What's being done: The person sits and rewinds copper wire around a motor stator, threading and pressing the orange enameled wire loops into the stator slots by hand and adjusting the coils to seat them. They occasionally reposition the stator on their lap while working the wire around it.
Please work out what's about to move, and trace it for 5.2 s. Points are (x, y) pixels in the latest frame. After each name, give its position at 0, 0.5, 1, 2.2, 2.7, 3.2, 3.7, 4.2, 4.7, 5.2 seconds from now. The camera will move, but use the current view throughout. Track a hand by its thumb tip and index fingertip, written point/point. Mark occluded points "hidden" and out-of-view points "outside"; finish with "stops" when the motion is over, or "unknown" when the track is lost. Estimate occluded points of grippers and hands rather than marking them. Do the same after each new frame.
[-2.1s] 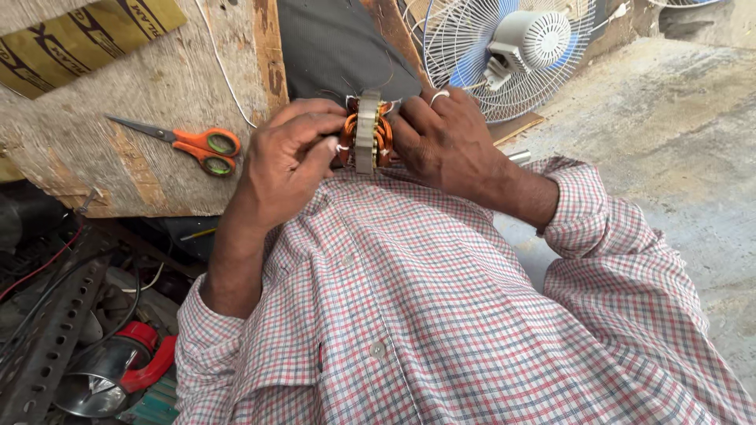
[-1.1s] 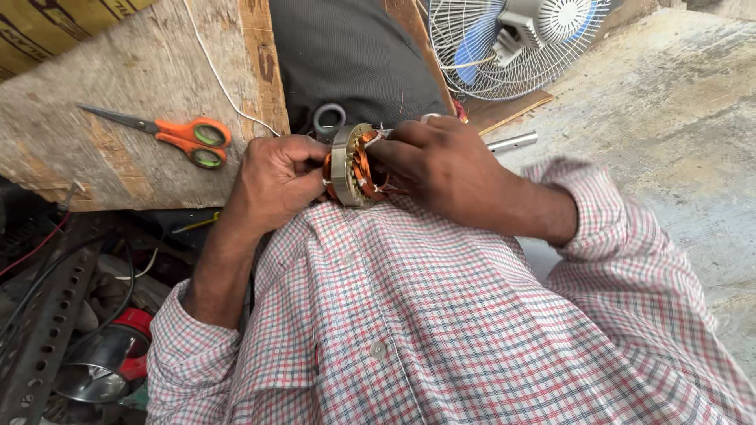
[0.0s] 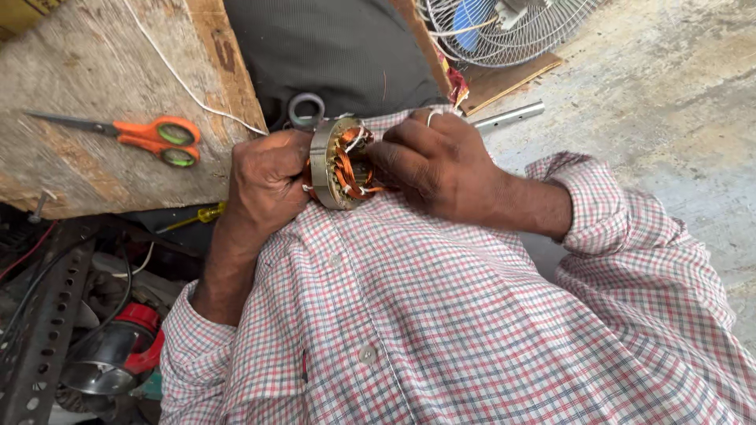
left hand: (322, 163)/(326, 150) (330, 164)/(320, 157) (338, 163)/(326, 148) (336, 163)/(324, 150) (338, 164)/(320, 159) (341, 167)/(319, 161) (339, 163)/(315, 163) (332, 169)/(334, 158) (333, 165)/(319, 154) (331, 156)/(306, 151)
right hand: (382, 178)/(371, 148) (378, 171)/(379, 144) (379, 180)/(369, 147) (367, 178)/(364, 144) (380, 184)/(369, 159) (390, 194)/(375, 180) (391, 173)/(372, 144) (376, 184)/(366, 149) (379, 174)/(371, 146) (377, 179)/(362, 148)

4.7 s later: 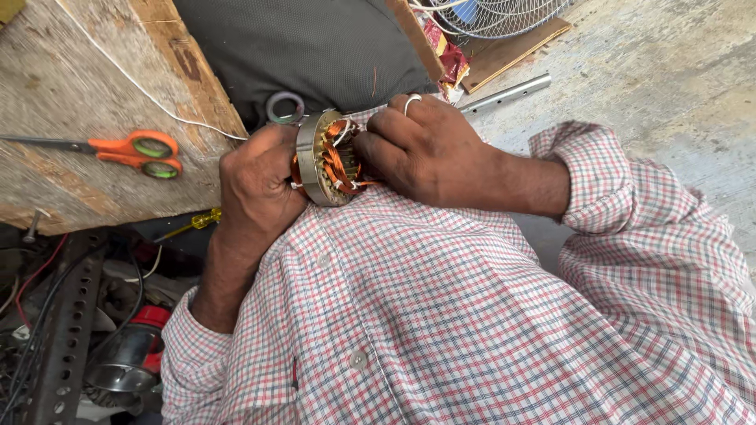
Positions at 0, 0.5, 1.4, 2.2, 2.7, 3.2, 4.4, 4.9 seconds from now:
motor stator with copper wire coils: (324, 158) (320, 157) (331, 154) (360, 93) (347, 102) (343, 103) (322, 152) (322, 152)
left hand: (326, 160)/(310, 150) (324, 151)/(298, 147) (323, 149)/(303, 150) (337, 71)/(342, 65) (344, 57)/(334, 62) (348, 57)/(333, 56) (59, 32)/outside (167, 32)/(112, 5)
right hand: (373, 166)/(362, 139) (371, 172)/(353, 141) (381, 174)/(368, 149) (415, 53)/(374, 31) unknown

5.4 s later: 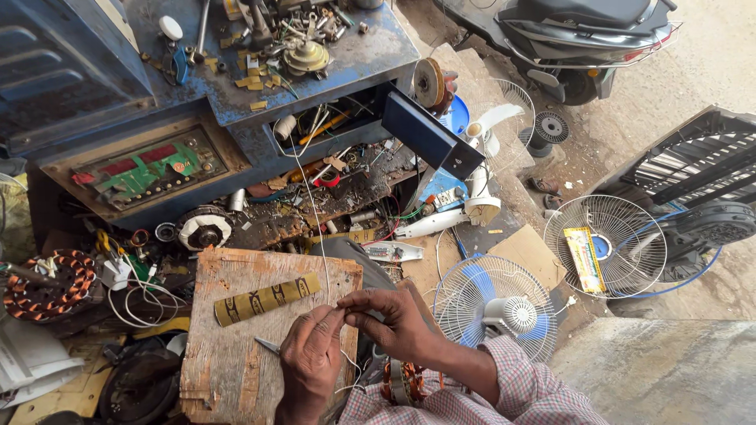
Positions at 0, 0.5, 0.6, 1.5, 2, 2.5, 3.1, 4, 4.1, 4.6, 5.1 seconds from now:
motor stator with copper wire coils: (400, 381) (400, 381) (400, 381) (400, 381) (400, 381) (400, 381) (394, 399) (391, 402) stops
small yellowish insulation paper strip: (340, 309) (356, 316) (359, 317) (390, 330) (404, 364) (418, 397) (406, 406) hidden hidden hidden hidden
left hand: (340, 321)/(336, 310) (355, 329)/(349, 317) (359, 334)/(354, 321) (389, 344)/(381, 328) (392, 363)/(389, 352) (370, 399)/(373, 390) (369, 421)/(358, 424) (375, 423)/(363, 424) (374, 422)/outside (366, 423)/outside outside
right hand: (350, 322)/(341, 305) (364, 329)/(359, 319) (369, 333)/(365, 322) (404, 338)/(399, 334) (407, 357)/(403, 346) (427, 409)/(426, 390) outside/(412, 402) outside/(403, 400) outside/(400, 401) (405, 415)/(416, 403) (400, 416)/(404, 399)

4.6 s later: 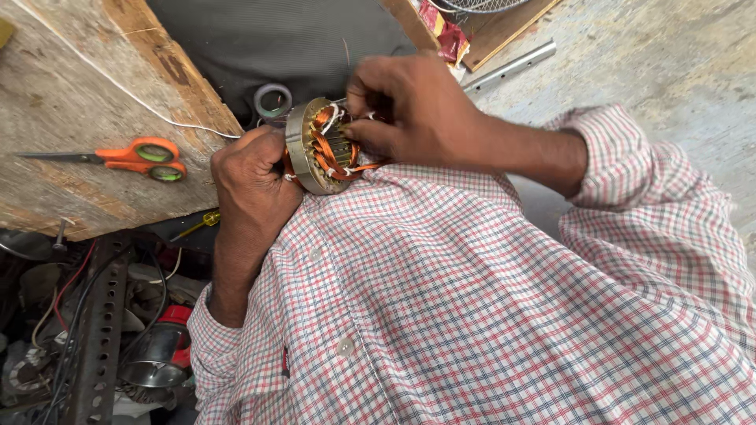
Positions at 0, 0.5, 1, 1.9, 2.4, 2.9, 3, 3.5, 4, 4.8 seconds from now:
motor stator with copper wire coils: (315, 146) (315, 147) (323, 140) (237, 89) outside outside outside outside outside outside
left hand: (307, 146)/(292, 155) (301, 151)/(291, 156) (292, 152)/(289, 131) (350, 80)/outside (327, 15)/outside (285, 22)/outside (292, 11)/outside (291, 23)/(261, 14) outside outside
right hand: (353, 132)/(365, 113) (347, 130)/(349, 108) (354, 114)/(351, 97) (337, 24)/outside outside outside outside (314, 18)/outside (294, 4)/outside outside

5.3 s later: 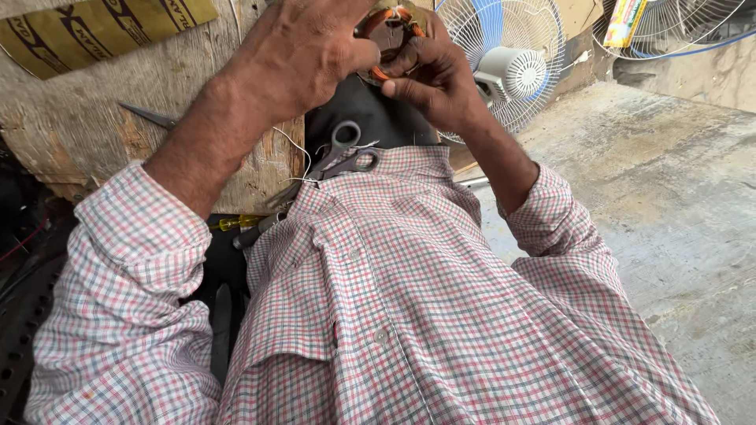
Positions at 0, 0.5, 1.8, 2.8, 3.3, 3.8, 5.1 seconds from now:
motor stator with copper wire coils: (390, 41) (391, 38) (463, 52) (454, 61) (444, 67) (423, 38) (409, 60)
left hand: (351, 49)/(348, 61) (361, 72)/(347, 79) (421, 55)/(445, 37) (391, 158)/(393, 153) (439, 225)/(439, 223) (416, 176)/(424, 125) (387, 103)/(367, 68)
right hand: (376, 89)/(383, 75) (371, 94)/(378, 78) (625, 39)/(484, 94) (591, 114)/(442, 98) (614, 84)/(462, 125) (600, 60)/(441, 99) (390, 137)/(397, 113)

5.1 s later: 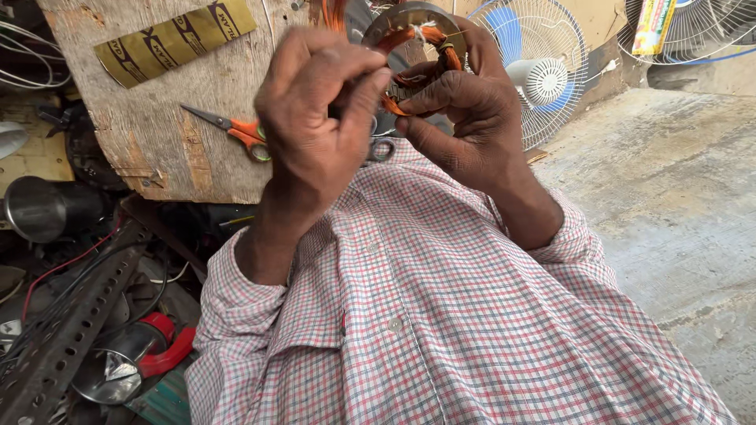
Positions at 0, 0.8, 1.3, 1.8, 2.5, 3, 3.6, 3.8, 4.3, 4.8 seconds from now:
motor stator with copper wire coils: (413, 57) (421, 57) (422, 60) (433, 49) (414, 59) (400, 51) (334, 141) (337, 172) (322, 158) (331, 162)
left hand: (392, 89)/(373, 59) (365, 59)/(363, 52) (351, 49)/(346, 40) (326, 135)/(323, 97) (358, 82)/(363, 43) (371, 66)/(363, 27) (343, 129)/(354, 114) (340, 165)/(348, 129) (308, 176)/(326, 121) (309, 148)/(317, 127)
right hand: (400, 126)/(406, 104) (410, 121)/(415, 104) (404, 123)/(420, 106) (403, 111)/(425, 93) (392, 112)/(396, 83) (379, 113)/(377, 83) (560, 163)/(576, 40) (503, 176)/(458, 75) (479, 125)/(462, 119) (473, 97)/(446, 126)

